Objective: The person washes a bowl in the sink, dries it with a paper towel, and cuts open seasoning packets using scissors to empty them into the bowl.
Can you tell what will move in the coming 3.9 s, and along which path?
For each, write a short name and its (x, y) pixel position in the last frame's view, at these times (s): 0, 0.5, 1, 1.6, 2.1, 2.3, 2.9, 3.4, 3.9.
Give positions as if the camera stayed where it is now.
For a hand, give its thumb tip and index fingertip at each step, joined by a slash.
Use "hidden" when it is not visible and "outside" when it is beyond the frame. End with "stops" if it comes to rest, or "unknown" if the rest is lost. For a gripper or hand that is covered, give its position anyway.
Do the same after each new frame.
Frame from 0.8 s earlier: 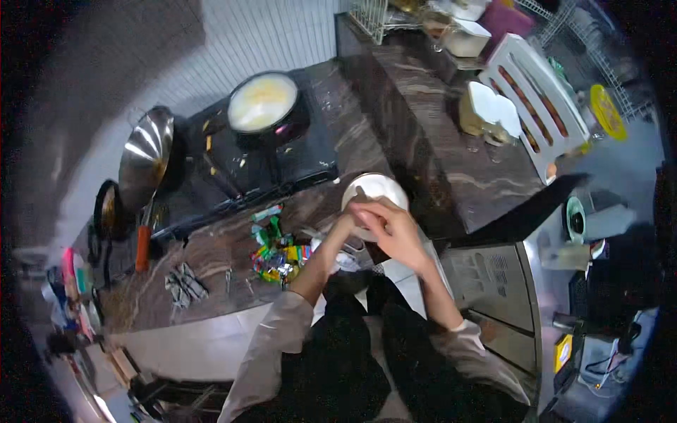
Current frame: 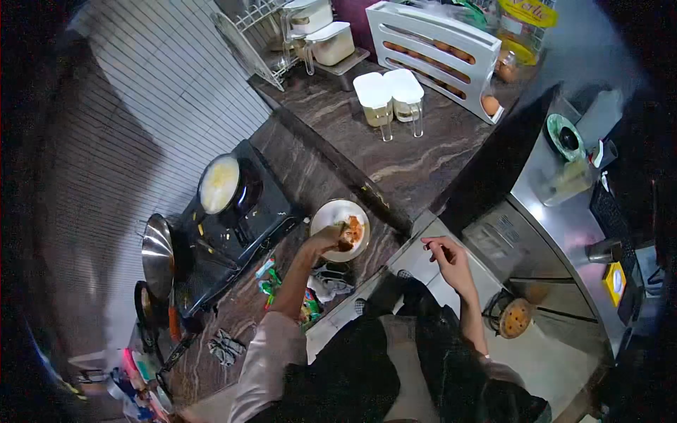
small dark seasoning oil sachet: (342, 227) (347, 228) (346, 227) (342, 227) (346, 226) (342, 222) (300, 278) hidden hidden
crumpled white paper towel: (325, 287) (325, 287) (325, 287) (325, 287) (325, 287) (325, 287) (325, 287) (310, 283) (281, 303)
colorful instant noodle wrapper: (308, 308) (308, 308) (308, 308) (308, 308) (308, 308) (308, 308) (308, 308) (286, 308) (286, 314)
left hand: (341, 234)/(345, 235) (344, 236)/(352, 237) (347, 226)/(354, 235) (346, 227)/(353, 230) (349, 235)/(347, 236) (343, 233)/(339, 232) (306, 279)/(297, 273) (287, 310)/(264, 300) (290, 307)/(265, 294)
right hand: (434, 244)/(426, 241) (356, 236)/(357, 239) (345, 235)/(347, 232) (348, 232)/(353, 230) (369, 236)/(369, 232) (375, 243)/(374, 237) (357, 251)/(352, 247) (310, 289)/(304, 284) (279, 303)/(277, 298)

